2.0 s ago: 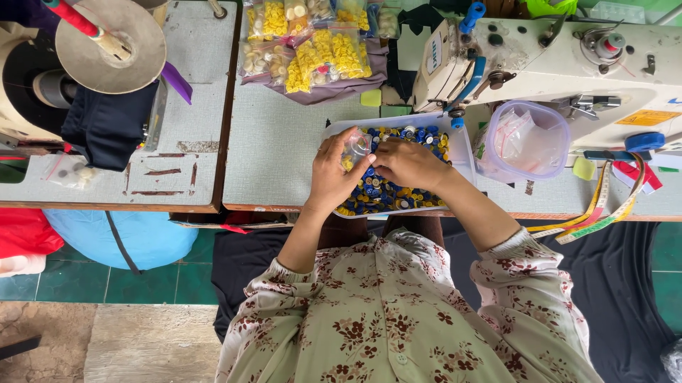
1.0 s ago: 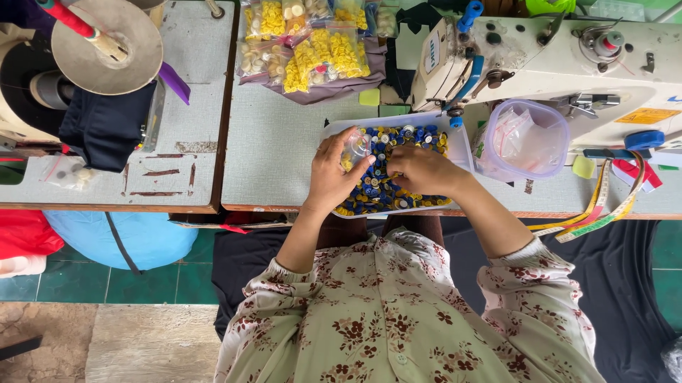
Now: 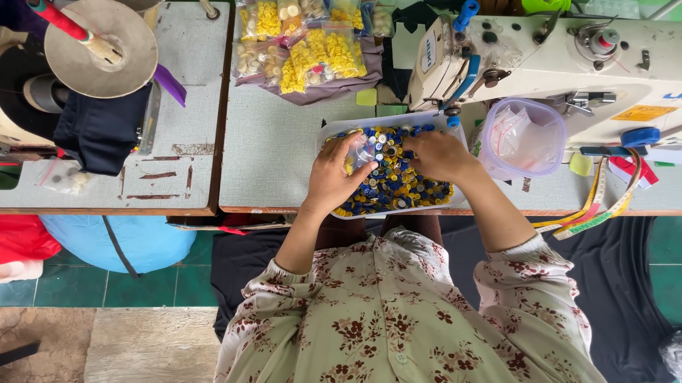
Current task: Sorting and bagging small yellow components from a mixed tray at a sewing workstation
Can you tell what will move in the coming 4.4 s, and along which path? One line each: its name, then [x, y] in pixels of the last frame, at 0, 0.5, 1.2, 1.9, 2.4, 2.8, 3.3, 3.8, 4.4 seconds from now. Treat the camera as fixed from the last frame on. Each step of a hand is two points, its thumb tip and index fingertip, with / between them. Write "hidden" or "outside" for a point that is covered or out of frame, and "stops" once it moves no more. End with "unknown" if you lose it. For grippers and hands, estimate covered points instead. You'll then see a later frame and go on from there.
right hand: [414, 158]/[405, 149] [389, 139]/[381, 135] [375, 153]/[375, 156] [365, 158]/[363, 153] [373, 132]/[371, 128] [367, 145]/[362, 141] [392, 159]/[386, 154] [385, 149]/[379, 153] [379, 145]/[377, 147]

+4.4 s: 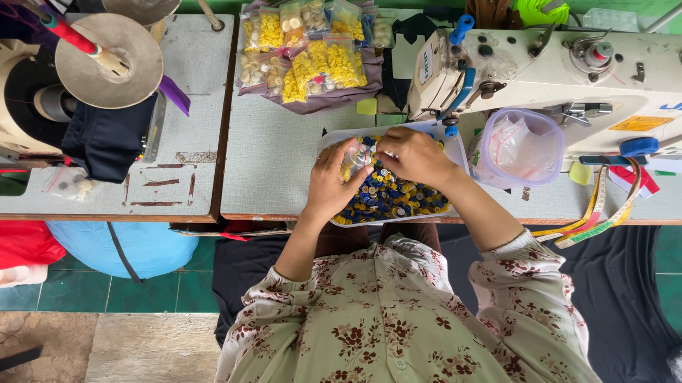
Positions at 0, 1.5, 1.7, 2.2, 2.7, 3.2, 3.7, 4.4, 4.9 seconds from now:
right hand: [379, 153]/[377, 154] [385, 169]/[382, 170] [382, 178]/[379, 176] [400, 168]/[401, 170] [392, 177]/[388, 177] [399, 167]/[395, 170] [373, 156]/[363, 160] [421, 161]/[417, 164] [422, 163]/[419, 158]

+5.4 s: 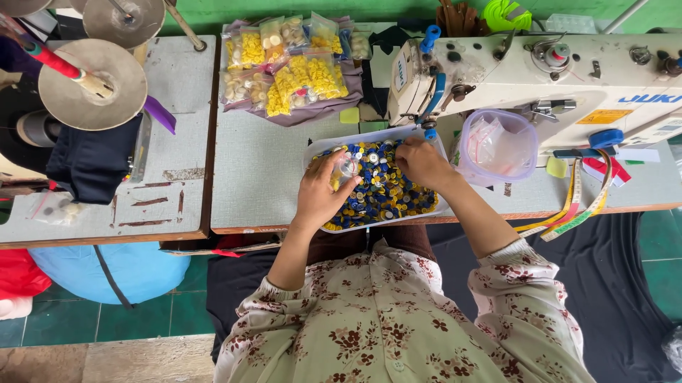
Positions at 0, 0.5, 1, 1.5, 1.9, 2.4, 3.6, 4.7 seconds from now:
right hand: [399, 159]/[397, 158] [376, 165]/[370, 169] [405, 164]/[387, 148] [392, 196]/[380, 197] [388, 195]/[374, 197] [359, 179]/[357, 183] [356, 193]/[349, 193] [384, 168]/[376, 164]

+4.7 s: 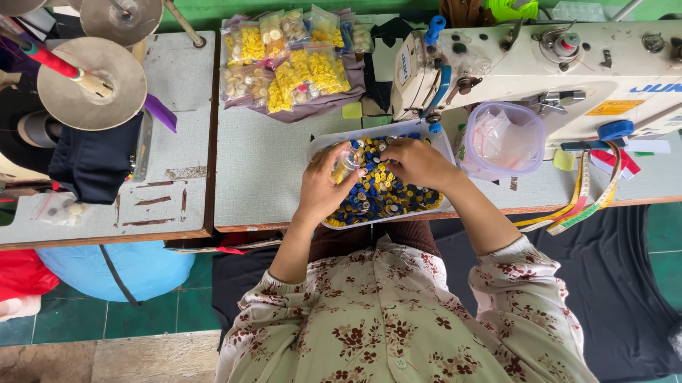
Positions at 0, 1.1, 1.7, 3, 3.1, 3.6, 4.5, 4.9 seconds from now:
right hand: [387, 163]/[379, 159] [356, 157]/[349, 157] [383, 179]/[375, 174] [382, 177]/[378, 175] [379, 176]/[376, 173] [389, 169]/[387, 173] [393, 191]/[387, 193] [378, 173]/[374, 176]

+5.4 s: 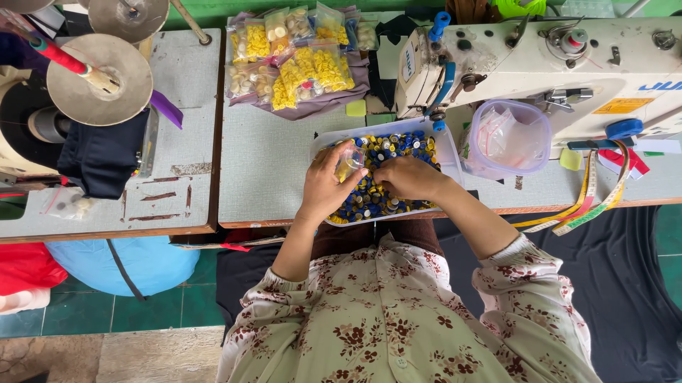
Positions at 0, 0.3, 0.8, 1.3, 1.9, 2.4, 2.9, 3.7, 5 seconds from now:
right hand: [385, 182]/[378, 185] [386, 176]/[381, 178] [383, 157]/[375, 154] [362, 151]/[352, 151] [382, 173]/[377, 177] [384, 180]/[381, 180] [382, 155]/[379, 158] [376, 192]/[374, 188] [406, 151]/[398, 149]

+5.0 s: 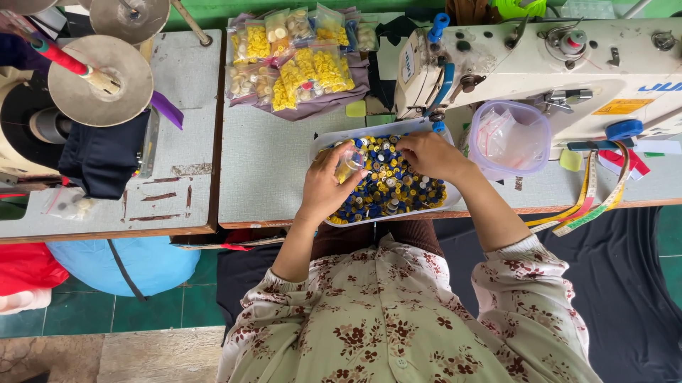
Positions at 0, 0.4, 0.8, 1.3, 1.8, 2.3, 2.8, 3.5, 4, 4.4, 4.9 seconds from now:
right hand: [405, 152]/[398, 151] [397, 160]/[392, 161] [404, 155]/[394, 153] [394, 166]/[390, 167] [386, 153]/[381, 153] [361, 148]/[352, 150] [390, 173]/[386, 174] [393, 176]/[392, 176] [366, 156]/[363, 160] [387, 168]/[379, 174] [386, 187]/[376, 187]

